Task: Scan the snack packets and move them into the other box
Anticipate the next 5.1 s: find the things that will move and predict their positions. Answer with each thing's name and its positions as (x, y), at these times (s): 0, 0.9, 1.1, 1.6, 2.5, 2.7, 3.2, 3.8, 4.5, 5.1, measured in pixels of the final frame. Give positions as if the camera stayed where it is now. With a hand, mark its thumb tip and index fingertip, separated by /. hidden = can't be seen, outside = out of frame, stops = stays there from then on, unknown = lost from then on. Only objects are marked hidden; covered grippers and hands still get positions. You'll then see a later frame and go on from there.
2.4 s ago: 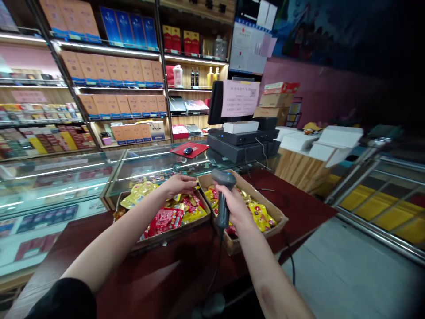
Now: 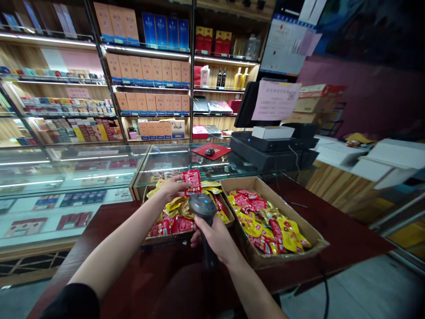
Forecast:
black handheld barcode scanner: (206, 225) (211, 227) (211, 227) (225, 200) (310, 210) (274, 202) (197, 195) (200, 208) (228, 218) (218, 242)
red snack packet: (192, 182) (194, 182) (194, 182) (209, 190) (282, 226) stops
pale gold snack packet with barcode: hidden hidden hidden hidden hidden hidden (175, 193) (175, 197) (200, 203) (204, 197)
left hand: (194, 184)/(188, 181) (196, 183)/(190, 179) (196, 184)/(191, 179) (209, 190)/(203, 186) (275, 200)/(273, 196) (244, 190)/(244, 185) (173, 187)/(170, 184) (179, 193)/(176, 187) (204, 195)/(203, 191) (207, 191)/(206, 187)
right hand: (195, 216)/(196, 221) (200, 218)/(202, 229) (199, 219)/(201, 229) (219, 194)/(220, 194) (300, 202)/(299, 200) (266, 195)/(264, 191) (189, 191)/(188, 187) (192, 206)/(190, 201) (219, 213)/(219, 210) (208, 239)/(211, 246)

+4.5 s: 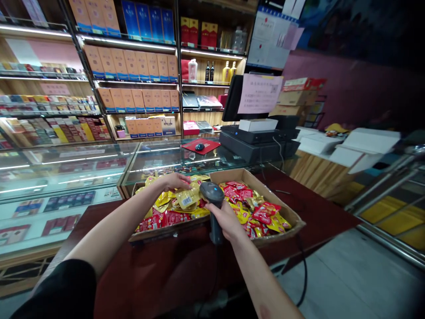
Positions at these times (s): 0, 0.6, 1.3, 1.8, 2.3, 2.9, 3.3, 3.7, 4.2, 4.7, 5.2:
black handheld barcode scanner: (214, 207) (204, 230) (197, 226) (196, 226) (217, 204) (280, 196) (279, 194) (225, 190) (199, 192) (198, 198) (202, 209)
pale gold snack packet with barcode: (189, 196) (192, 190) (191, 185) (191, 185) (193, 186) (248, 184) (248, 197) stops
left hand: (192, 188)/(192, 184) (194, 184)/(194, 180) (187, 179)/(182, 177) (186, 179)/(182, 177) (189, 179)/(184, 177) (251, 178)/(249, 176) (244, 177)/(240, 173) (193, 174)/(192, 171) (174, 193)/(169, 192) (176, 182)/(174, 179) (180, 185)/(176, 184)
right hand: (206, 204)/(206, 200) (194, 228)/(197, 234) (186, 225)/(191, 232) (186, 224)/(190, 234) (209, 200)/(209, 194) (275, 187)/(275, 185) (274, 187)/(272, 184) (218, 185)/(217, 182) (192, 187)/(193, 188) (192, 193)/(191, 187) (193, 206)/(194, 202)

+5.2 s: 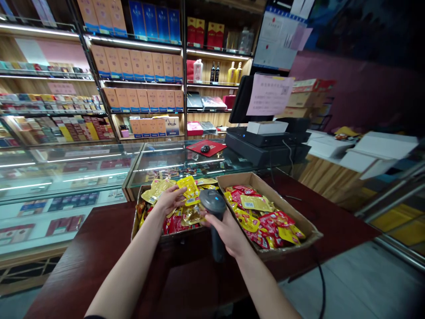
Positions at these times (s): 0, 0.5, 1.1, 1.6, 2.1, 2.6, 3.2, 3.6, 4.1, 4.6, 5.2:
black handheld barcode scanner: (214, 218) (208, 242) (205, 243) (216, 217) (238, 196) (272, 198) (214, 207) (211, 209) (205, 207) (209, 230) (204, 237)
yellow snack packet: (189, 190) (190, 190) (190, 192) (190, 192) (214, 188) (243, 193) stops
shiny gold snack packet: (192, 215) (192, 215) (192, 215) (192, 215) (192, 215) (192, 215) (192, 215) (191, 214) (187, 194) stops
left hand: (188, 190)/(184, 189) (188, 189)/(184, 188) (188, 191)/(186, 188) (189, 192)/(186, 190) (216, 185)/(212, 183) (236, 183)/(230, 178) (187, 209)/(185, 206) (184, 216)/(181, 214) (189, 187)/(185, 186) (186, 190)/(182, 186) (186, 191)/(182, 187)
right hand: (205, 215)/(204, 209) (195, 240)/(199, 247) (193, 241)/(197, 246) (206, 214)/(207, 208) (231, 191)/(228, 188) (265, 192)/(263, 189) (205, 203)/(205, 202) (202, 205)/(201, 202) (198, 203)/(200, 197) (197, 225)/(199, 228) (192, 233)/(197, 238)

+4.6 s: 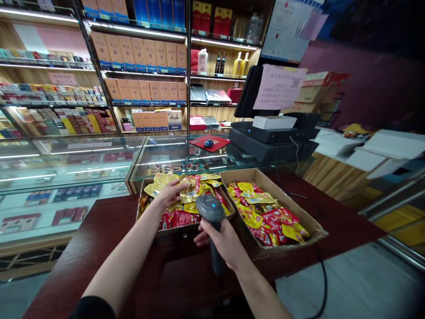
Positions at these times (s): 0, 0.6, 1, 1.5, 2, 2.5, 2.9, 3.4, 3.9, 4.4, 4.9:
black handheld barcode scanner: (212, 225) (208, 231) (207, 231) (218, 201) (268, 180) (248, 186) (212, 196) (198, 195) (208, 196) (206, 195) (210, 215)
shiny gold snack packet: (190, 189) (189, 189) (189, 189) (197, 192) (245, 178) (248, 188) (250, 195) stops
yellow snack packet: hidden hidden hidden hidden hidden hidden hidden (183, 194) (191, 184) (192, 188) (188, 185)
left hand: (189, 185)/(185, 181) (189, 186)/(184, 181) (189, 186)/(186, 182) (198, 184)/(196, 180) (247, 170)/(247, 171) (219, 172)/(216, 171) (184, 186)/(186, 183) (184, 200)/(187, 191) (194, 192)/(187, 176) (186, 188)/(183, 182) (188, 191)/(186, 186)
right hand: (201, 220)/(203, 223) (196, 227)/(200, 233) (196, 227)/(199, 234) (210, 196)/(209, 191) (261, 172)/(262, 172) (241, 179)/(241, 179) (204, 188)/(204, 187) (191, 192)/(191, 191) (203, 190)/(202, 185) (200, 190)/(198, 187) (199, 211)/(199, 205)

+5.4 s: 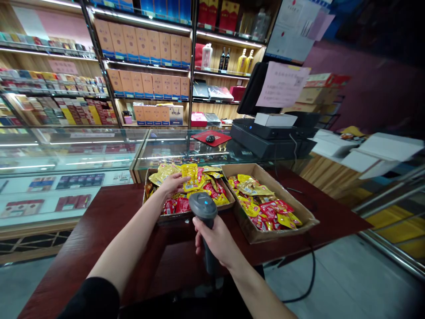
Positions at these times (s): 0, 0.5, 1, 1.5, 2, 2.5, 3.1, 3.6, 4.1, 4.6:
black handheld barcode scanner: (207, 223) (206, 224) (214, 186) (233, 179) (269, 173) (231, 181) (195, 191) (195, 191) (207, 189) (211, 205)
yellow snack packet: (191, 176) (191, 177) (191, 179) (207, 174) (241, 180) stops
shiny gold snack packet: hidden hidden hidden hidden hidden (178, 190) (174, 187) (179, 187) (189, 183) (187, 180)
right hand: (194, 218)/(198, 224) (193, 220)/(196, 225) (209, 183)/(206, 179) (227, 172)/(221, 169) (264, 167)/(261, 165) (224, 172)/(221, 170) (185, 185)/(185, 183) (184, 185)/(184, 183) (197, 184)/(197, 182) (198, 200)/(199, 201)

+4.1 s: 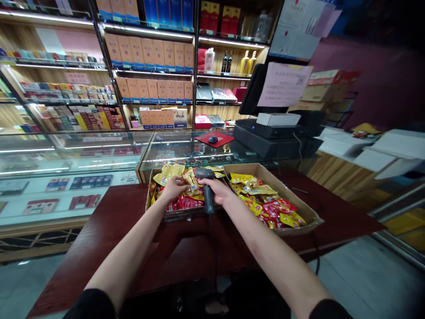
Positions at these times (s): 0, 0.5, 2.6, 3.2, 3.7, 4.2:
black handheld barcode scanner: (207, 187) (210, 201) hidden (277, 180) (211, 177) (208, 178)
shiny gold snack packet: (190, 181) (189, 178) (232, 173) (259, 188) stops
left hand: (192, 187)/(186, 182) (190, 177)/(187, 174) (232, 165)/(228, 166) (241, 171)/(240, 172) (193, 172)/(192, 170) (196, 174)/(193, 170)
right hand: (198, 182)/(198, 180) (197, 196)/(199, 197) unknown

